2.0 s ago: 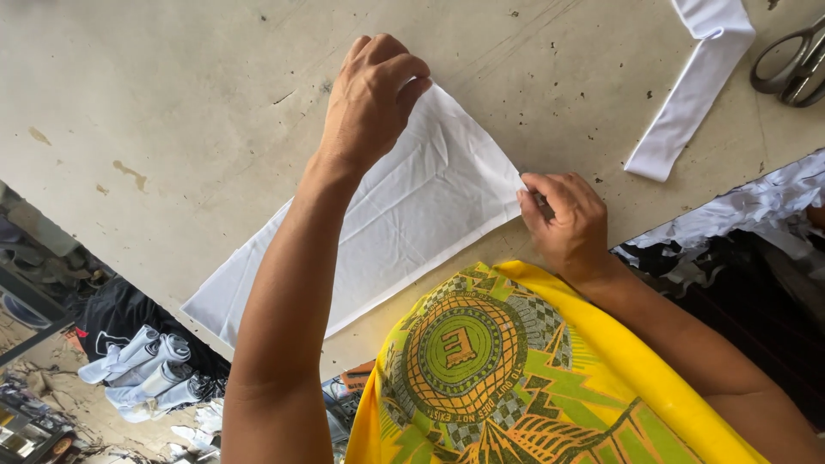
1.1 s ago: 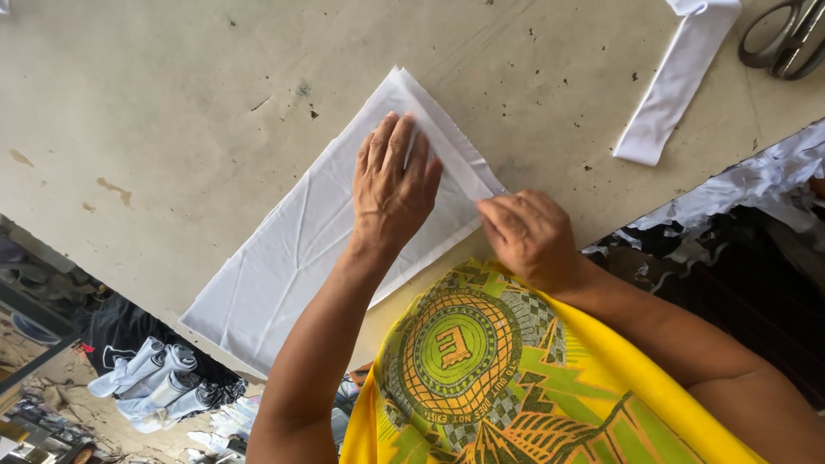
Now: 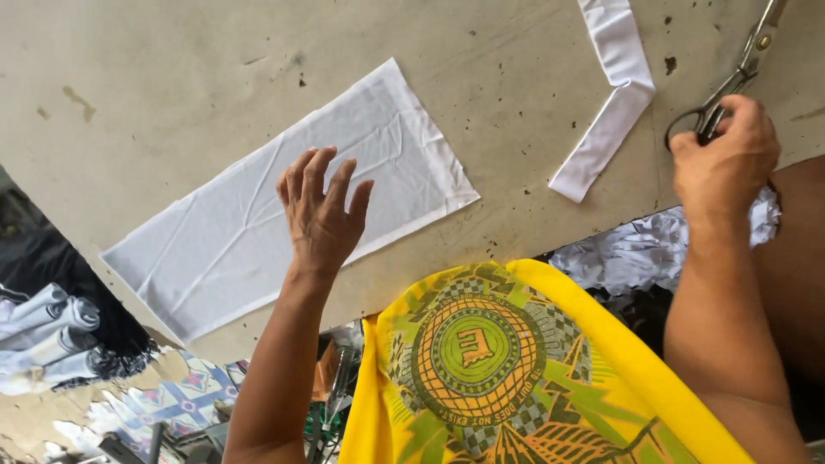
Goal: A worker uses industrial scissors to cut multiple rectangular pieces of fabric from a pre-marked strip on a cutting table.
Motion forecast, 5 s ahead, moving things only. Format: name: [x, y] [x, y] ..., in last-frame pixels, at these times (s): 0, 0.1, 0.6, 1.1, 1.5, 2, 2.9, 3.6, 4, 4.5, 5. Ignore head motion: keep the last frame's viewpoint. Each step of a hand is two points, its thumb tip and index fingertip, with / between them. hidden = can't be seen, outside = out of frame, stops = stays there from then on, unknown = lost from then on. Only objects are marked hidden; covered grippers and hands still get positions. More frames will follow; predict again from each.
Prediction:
large metal scissors: [741, 75] [737, 77] [532, 301] [477, 249] [470, 250] [454, 230] [443, 202] [428, 178] [423, 171] [412, 158] [410, 146]
left hand: [368, 176]/[352, 166] [363, 185]/[350, 174] [405, 199]/[386, 172] [421, 209]/[395, 163] [423, 210]/[396, 159] [422, 210]/[393, 159] [422, 212]/[392, 160] [423, 212]/[392, 160] [421, 198]/[392, 146] [408, 162]/[373, 117] [407, 165]/[371, 114]
right hand: [691, 135]/[727, 105] [703, 145]/[748, 107] [542, 357]/[544, 331] [474, 310]/[502, 292] [462, 299]/[499, 300] [444, 280]/[489, 274] [438, 256]/[476, 252] [421, 231]/[463, 226] [416, 225]/[453, 221] [409, 213]/[450, 211] [405, 204]/[450, 197]

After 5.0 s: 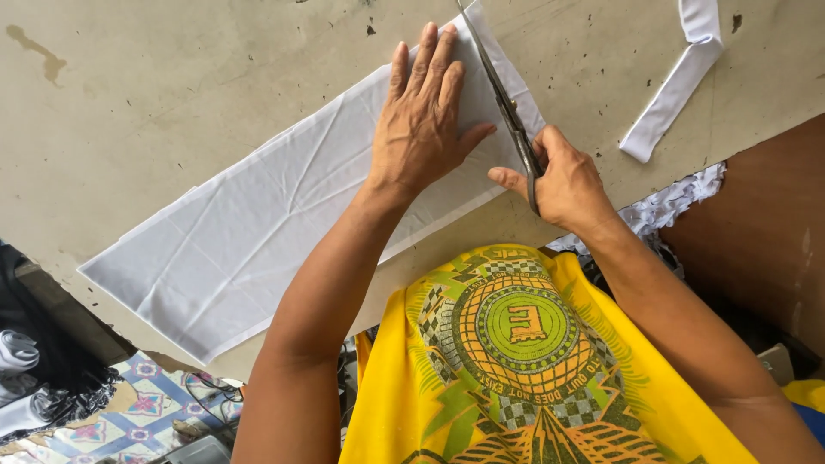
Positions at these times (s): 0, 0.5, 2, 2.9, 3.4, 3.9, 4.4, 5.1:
long black fabric strip with white lines and white back: [316, 191] [316, 191] [406, 118] [427, 129] [426, 141] [430, 130] [432, 132] [400, 142]
large metal scissors: [505, 106] [526, 105] [731, 48] [746, 21] stops
left hand: [493, 129]/[457, 70] [504, 130]/[468, 74] [262, 272]/[240, 280] [237, 145]/[241, 146] [246, 141]/[239, 135] [247, 143]/[245, 144] [247, 142]/[246, 149] [508, 101]/[497, 90]
right hand: [491, 173]/[539, 162] [511, 167]/[547, 172] [682, 112]/[713, 89] outside [588, 63]/[599, 67] outside [612, 8]/[620, 8] [596, 13]/[599, 17]

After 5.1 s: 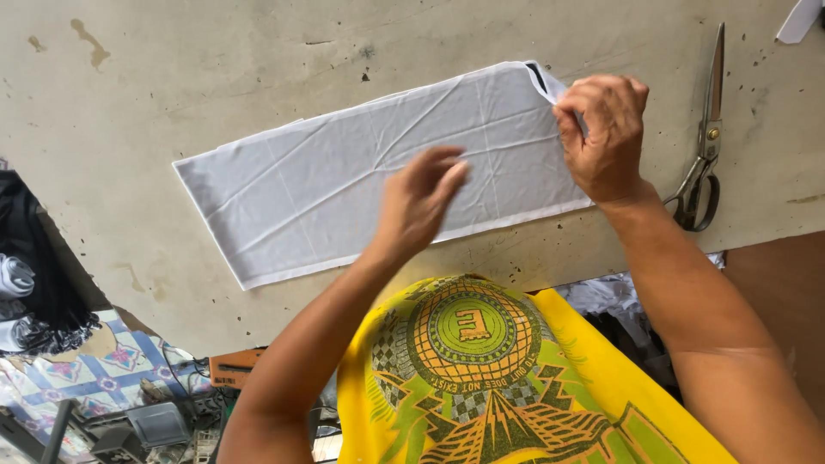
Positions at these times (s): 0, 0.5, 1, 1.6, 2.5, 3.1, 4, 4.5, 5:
long black fabric strip with white lines and white back: [384, 174] [375, 175] [414, 173] [366, 153] [409, 150] [313, 162] [309, 161] stops
large metal scissors: [709, 137] [709, 137] [709, 137] [709, 137] [709, 137] [709, 137] [690, 149] [548, 259] [524, 237]
left hand: [463, 164]/[463, 151] [481, 147]/[474, 139] [220, 198]/[215, 176] [175, 232]/[134, 228] [202, 245]/[166, 221] [201, 250]/[152, 223] [459, 235]/[462, 197] [492, 200]/[490, 189] [498, 193]/[496, 182]
right hand: [556, 106]/[563, 109] [530, 156]/[548, 139] [632, 66]/[650, 51] [565, 105]/[589, 70] [657, 144]/[690, 111] [568, 158]/[598, 124] [651, 219]/[682, 189] [542, 308]/[551, 301] [511, 280]/[528, 283]

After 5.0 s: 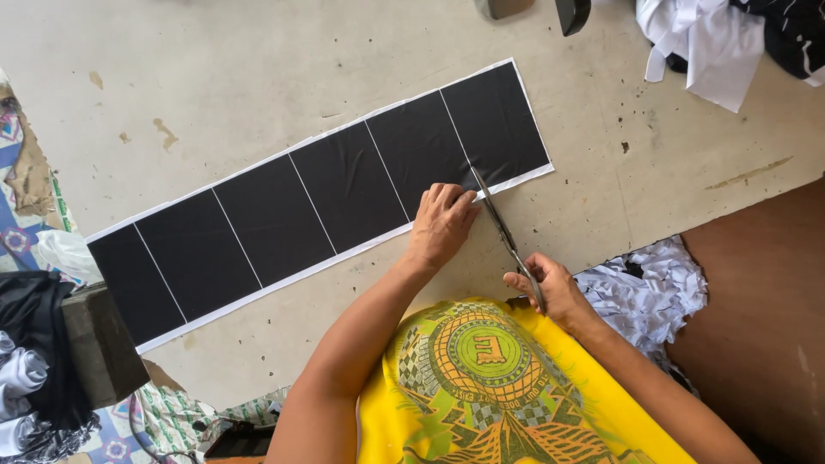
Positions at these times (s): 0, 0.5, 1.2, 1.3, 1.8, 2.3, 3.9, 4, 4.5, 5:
long black fabric strip with white lines and white back: [322, 200] [322, 197] [316, 205] [317, 205] [317, 204] [314, 205] [293, 221] stops
large metal scissors: [505, 237] [504, 236] [489, 204] [485, 197] [478, 181] [470, 165] [461, 242] [445, 257] [441, 289] [349, 301]
left hand: [477, 206]/[474, 198] [472, 201]/[474, 201] [472, 201]/[475, 202] [473, 202]/[475, 203] [473, 204]/[475, 203] [471, 203]/[469, 211] [464, 265]/[456, 222] [450, 282]/[435, 238] [444, 307]/[428, 270] [358, 328]/[366, 292]
right hand: [503, 276]/[519, 280] [501, 276]/[519, 282] [487, 247]/[507, 254] [481, 236]/[503, 244] [474, 215]/[495, 226] [467, 197]/[488, 207] [468, 244]/[483, 245] [453, 252]/[453, 269] [442, 292]/[455, 293] [369, 306]/[379, 308]

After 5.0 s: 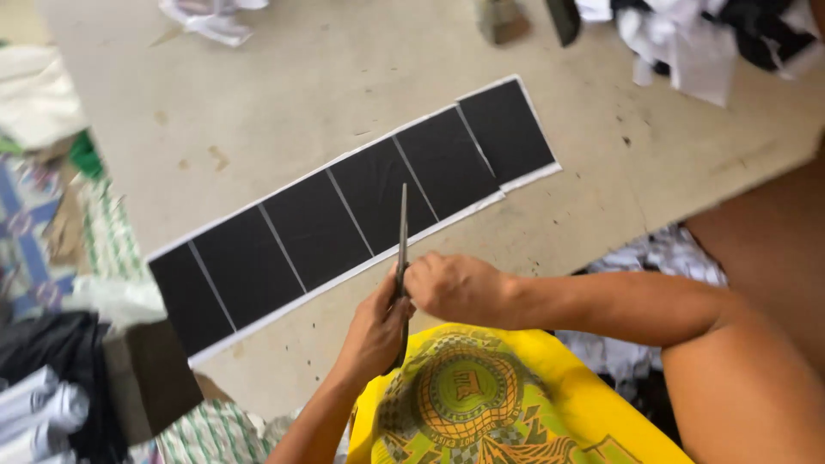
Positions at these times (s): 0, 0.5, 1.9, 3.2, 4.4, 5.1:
large metal scissors: [402, 271] [395, 242] [464, 261] [447, 231] [427, 205] [417, 182]
left hand: [409, 302]/[412, 270] [398, 275]/[399, 246] [429, 235]/[424, 227] [429, 226]/[430, 230] stops
right hand: [416, 283]/[425, 286] [448, 211]/[440, 220] [464, 305]/[478, 304] [445, 264]/[466, 267] [426, 234]/[447, 240] [415, 209]/[432, 216]

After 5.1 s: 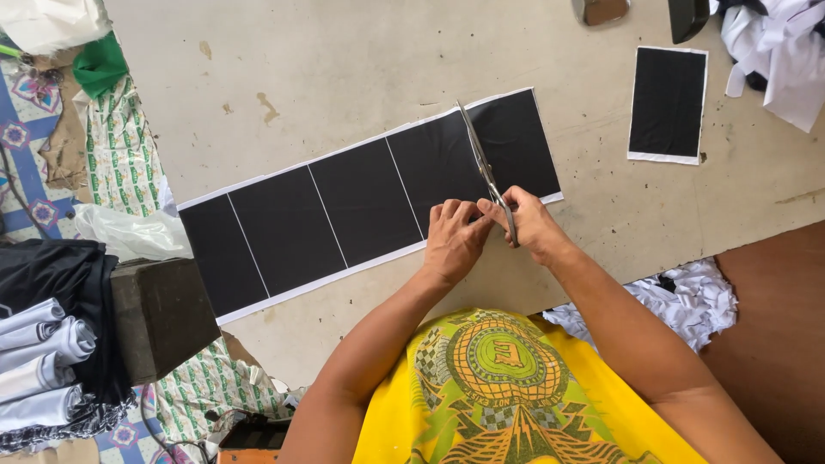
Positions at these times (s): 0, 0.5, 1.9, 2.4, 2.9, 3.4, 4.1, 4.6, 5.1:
long black fabric strip with white lines and white back: [367, 200] [334, 214] [374, 198] [376, 199] [375, 197] [372, 201] stops
large metal scissors: [487, 173] [498, 167] [559, 254] [516, 263] [512, 256] [500, 231] [489, 208] [487, 200] [479, 178]
black rectangular fabric piece: hidden [518, 147] [631, 137] stops
left hand: [489, 222]/[487, 226] [480, 232]/[480, 220] [430, 228]/[407, 191] [483, 227]/[482, 218] [483, 225]/[481, 223] [483, 227]/[482, 226] stops
right hand: [480, 202]/[495, 211] [489, 205]/[504, 218] [551, 292]/[564, 297] [511, 306]/[527, 309] [512, 299]/[531, 302] [500, 271]/[519, 277] [482, 243]/[503, 252] [480, 234]/[498, 243] [472, 208]/[493, 219]

